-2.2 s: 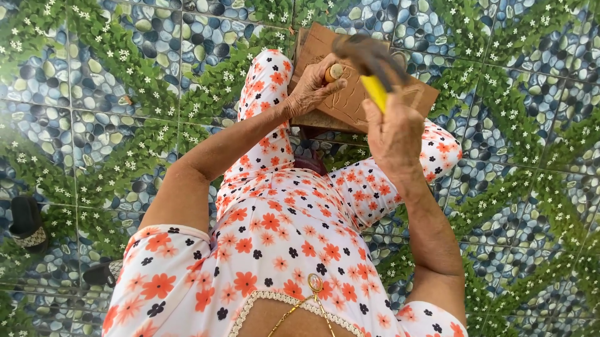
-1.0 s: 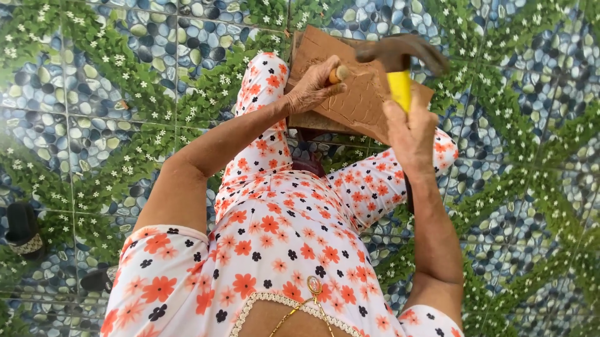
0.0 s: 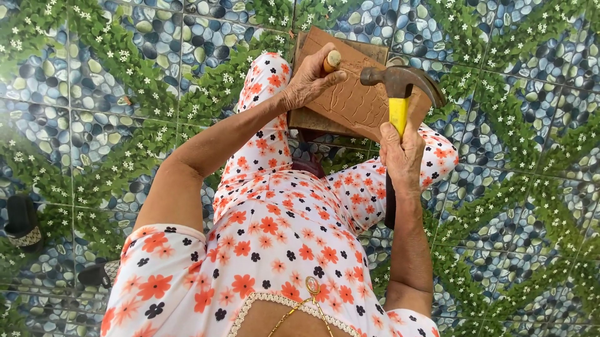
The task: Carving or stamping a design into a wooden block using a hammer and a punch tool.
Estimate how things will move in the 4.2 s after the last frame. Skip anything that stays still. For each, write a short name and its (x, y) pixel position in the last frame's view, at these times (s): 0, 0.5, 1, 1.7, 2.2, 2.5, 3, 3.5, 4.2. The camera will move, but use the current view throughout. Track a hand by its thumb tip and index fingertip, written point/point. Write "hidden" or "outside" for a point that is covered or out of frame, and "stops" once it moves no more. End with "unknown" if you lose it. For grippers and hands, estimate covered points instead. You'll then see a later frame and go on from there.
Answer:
claw hammer with yellow and black handle: (397, 120) (398, 120) (398, 118) (415, 103) (380, 104) (420, 109) (383, 107) (398, 108) (377, 151)
wooden-handled chisel: (331, 63) (330, 65) (333, 70) (337, 78) (336, 78) (338, 80) (337, 81) (338, 82) (287, 73)
left hand: (346, 73)/(332, 68) (344, 77)/(333, 70) (345, 81)/(335, 75) (347, 88)/(334, 81) (347, 88)/(347, 79) (349, 91)/(340, 84) (348, 91)/(347, 81) (348, 93)/(344, 82) (314, 68)/(306, 81)
right hand: (386, 124)/(383, 131) (387, 123)/(384, 130) (386, 121)/(383, 130) (402, 107)/(404, 100) (371, 113)/(381, 104) (404, 113)/(406, 109) (376, 116)/(390, 100) (386, 114)/(389, 108) (369, 145)/(368, 148)

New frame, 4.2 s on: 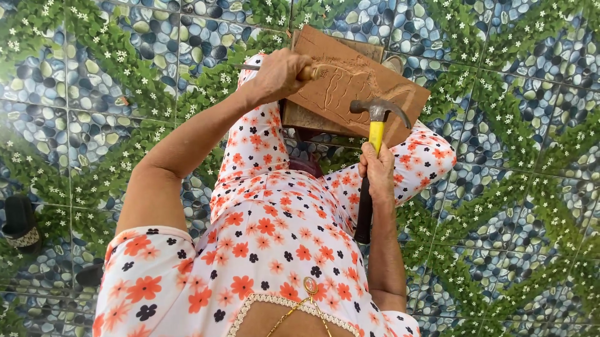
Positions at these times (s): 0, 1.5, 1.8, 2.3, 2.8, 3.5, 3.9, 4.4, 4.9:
claw hammer with yellow and black handle: (374, 150) (414, 132) (428, 141) (507, 207) (520, 262) (459, 215) (420, 189) (394, 182) (400, 193)
wooden-handled chisel: (284, 71) (283, 76) (279, 77) (284, 85) (304, 97) (367, 56) (442, 6) (428, 21) (420, 7)
carved wooden board: (354, 86) (355, 89) (367, 88) (419, 111) (457, 141) (508, 113) (507, 86) (470, 84) (453, 91)
left hand: (312, 66)/(303, 79) (282, 93)/(286, 88) (286, 96)/(288, 85) (305, 109)/(317, 86) (327, 126)/(347, 113) (403, 82)/(421, 42) outside/(449, 10) outside/(432, 2) (459, 13)/(436, 16)
right hand: (366, 143)/(365, 146) (410, 121)/(416, 119) (425, 131)/(432, 128) (502, 200)/(518, 203) (524, 253)/(542, 249) (481, 213)/(485, 211) (437, 185)/(443, 176) (407, 176)/(413, 174) (411, 184)/(416, 185)

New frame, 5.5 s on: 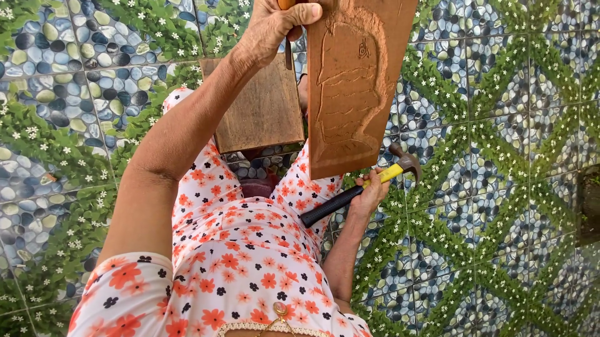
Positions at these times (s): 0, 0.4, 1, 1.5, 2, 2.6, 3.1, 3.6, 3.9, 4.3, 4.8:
claw hammer with yellow and black handle: (367, 184) (391, 174) (393, 164) (387, 166) (386, 170) (368, 161) (343, 148) (319, 101) (234, 76) hidden hidden
wooden-handled chisel: (287, 17) (291, 9) (295, 38) (288, 60) (279, 68) (232, 55) (176, 117) (168, 125) (182, 107) (209, 86) hidden
carved wooden board: (352, 80) (360, 84) (364, 104) (348, 111) (344, 116) (321, 118) (275, 141) (266, 144) (272, 140) (294, 146) (296, 139)
left hand: (318, 13)/(293, 27) (325, 19)/(311, 22) (329, 53)/(335, 24) (301, 69)/(305, 41) (302, 75)/(302, 47) (245, 56)/(261, 50) (208, 110)/(203, 95) (202, 117)/(193, 101) (218, 101)/(211, 84) (243, 93)/(240, 80) (253, 102)/(243, 89)
right hand: (371, 172)/(377, 170) (393, 156)/(400, 150) (392, 154)/(405, 143) (384, 154)/(397, 147) (382, 158)/(394, 152) (361, 150)/(369, 143) (328, 136)/(331, 133) (283, 75)/(287, 68) (313, 39)/(307, 41) (226, 126)/(184, 88) (207, 98)/(200, 80)

